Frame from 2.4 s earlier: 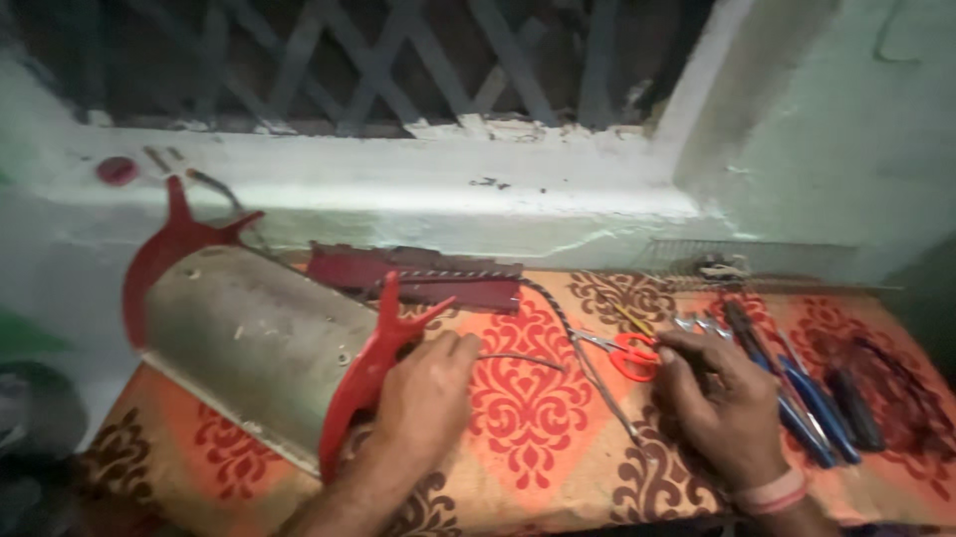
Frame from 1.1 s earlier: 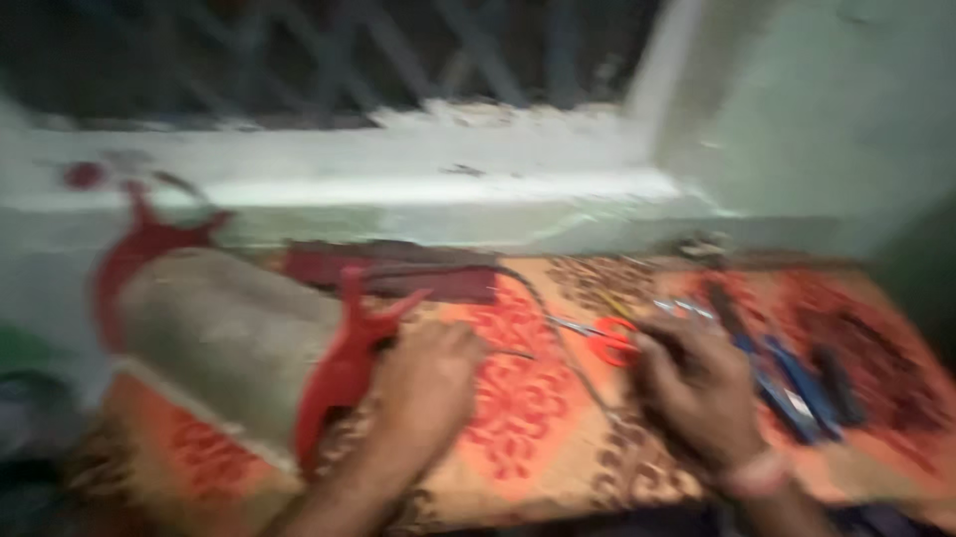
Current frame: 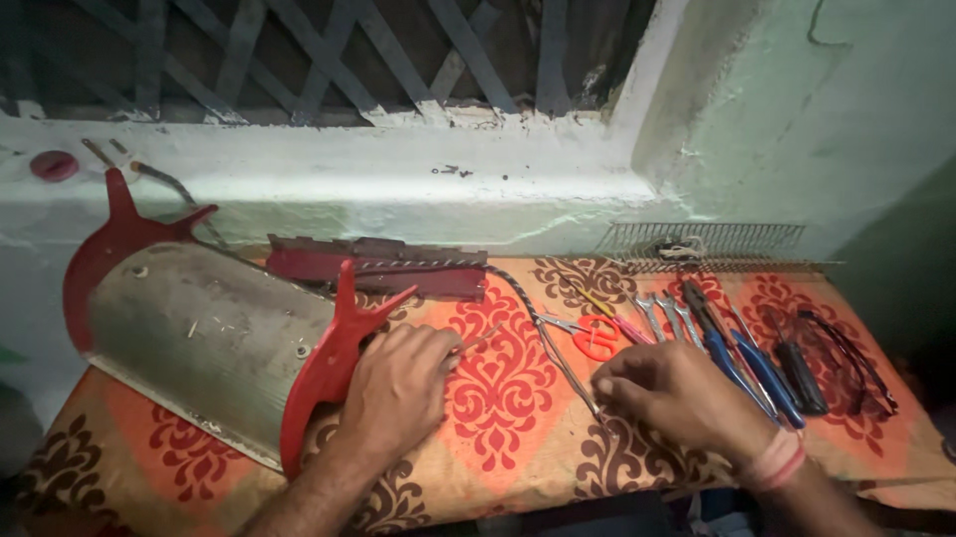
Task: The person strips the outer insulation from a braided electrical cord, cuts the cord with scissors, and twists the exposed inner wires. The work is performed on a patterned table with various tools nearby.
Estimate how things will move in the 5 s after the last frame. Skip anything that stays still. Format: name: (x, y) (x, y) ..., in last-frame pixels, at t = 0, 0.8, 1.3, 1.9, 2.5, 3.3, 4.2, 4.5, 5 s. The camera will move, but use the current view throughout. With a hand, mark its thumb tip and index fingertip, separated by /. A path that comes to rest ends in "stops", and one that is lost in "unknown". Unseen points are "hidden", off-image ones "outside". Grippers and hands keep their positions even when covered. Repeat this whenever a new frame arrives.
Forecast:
short brownish wire piece: (471, 343) (477, 345) (476, 343) (477, 341) (480, 341) (476, 336) (599, 383) (628, 388) (625, 389)
left hand: (447, 360)/(451, 349) (454, 359)/(454, 347) (454, 358)/(453, 348) (453, 358)/(453, 347) (456, 357)/(454, 349) (456, 352)/(456, 339) (568, 381)/(574, 377) (613, 393)/(623, 381) (614, 389)/(619, 383)
right hand: (600, 386)/(596, 385) (591, 402)/(607, 417) (621, 390)/(617, 382) (638, 396)/(622, 380) (647, 430)/(627, 401) (645, 415)/(639, 395) (651, 416)/(652, 384) (655, 408)/(656, 377) (650, 410)/(656, 394)

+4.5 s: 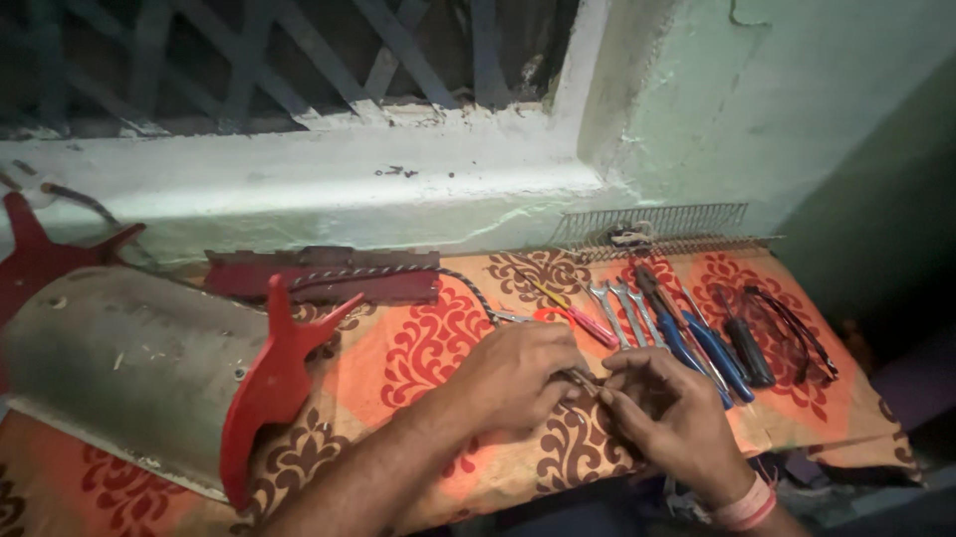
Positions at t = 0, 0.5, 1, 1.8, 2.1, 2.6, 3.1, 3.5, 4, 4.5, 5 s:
black-and-white braided electrical cord: (442, 270) (441, 269) (438, 268) (436, 275) (433, 274) (426, 278) (431, 283) (437, 287) (409, 264) (433, 266) (431, 265)
short brownish wire piece: (580, 379) (577, 380) (582, 382) (586, 388) hidden hidden hidden hidden (520, 382) (550, 397) (540, 401)
left hand: (565, 386)/(574, 373) (566, 382)/(570, 375) (572, 385)/(578, 378) (569, 399)/(578, 391) (570, 401)/(580, 393) (568, 400)/(582, 378) (570, 395)/(586, 377) (574, 403)/(598, 372) (512, 383)/(517, 377) (542, 402)/(547, 392) (533, 405)/(536, 397)
right hand: (606, 396)/(605, 366) (602, 398)/(607, 382) (606, 395)/(606, 387) (606, 386)/(610, 378) (580, 367)/(584, 361) unknown

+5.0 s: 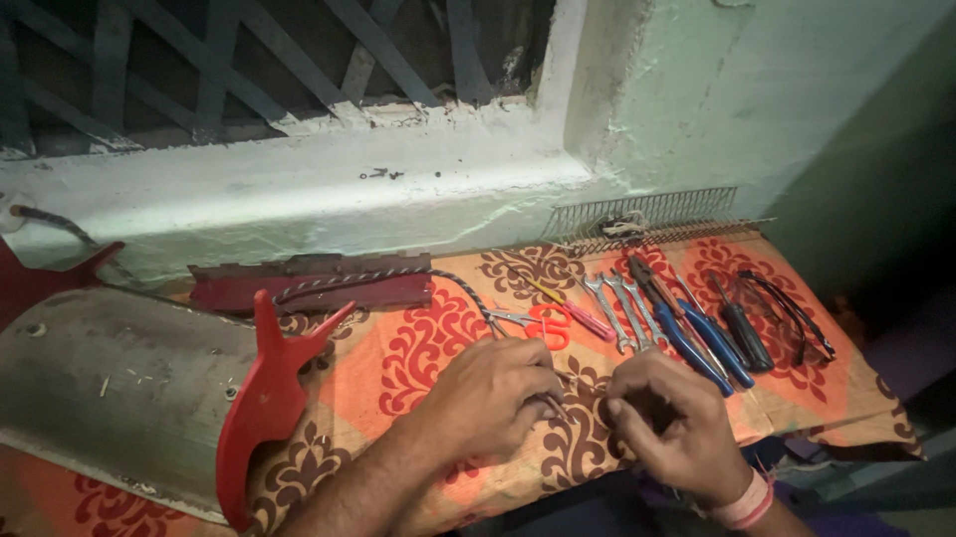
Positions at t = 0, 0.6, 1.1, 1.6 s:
right hand: (614, 403)/(615, 400) (579, 423)/(579, 400) stops

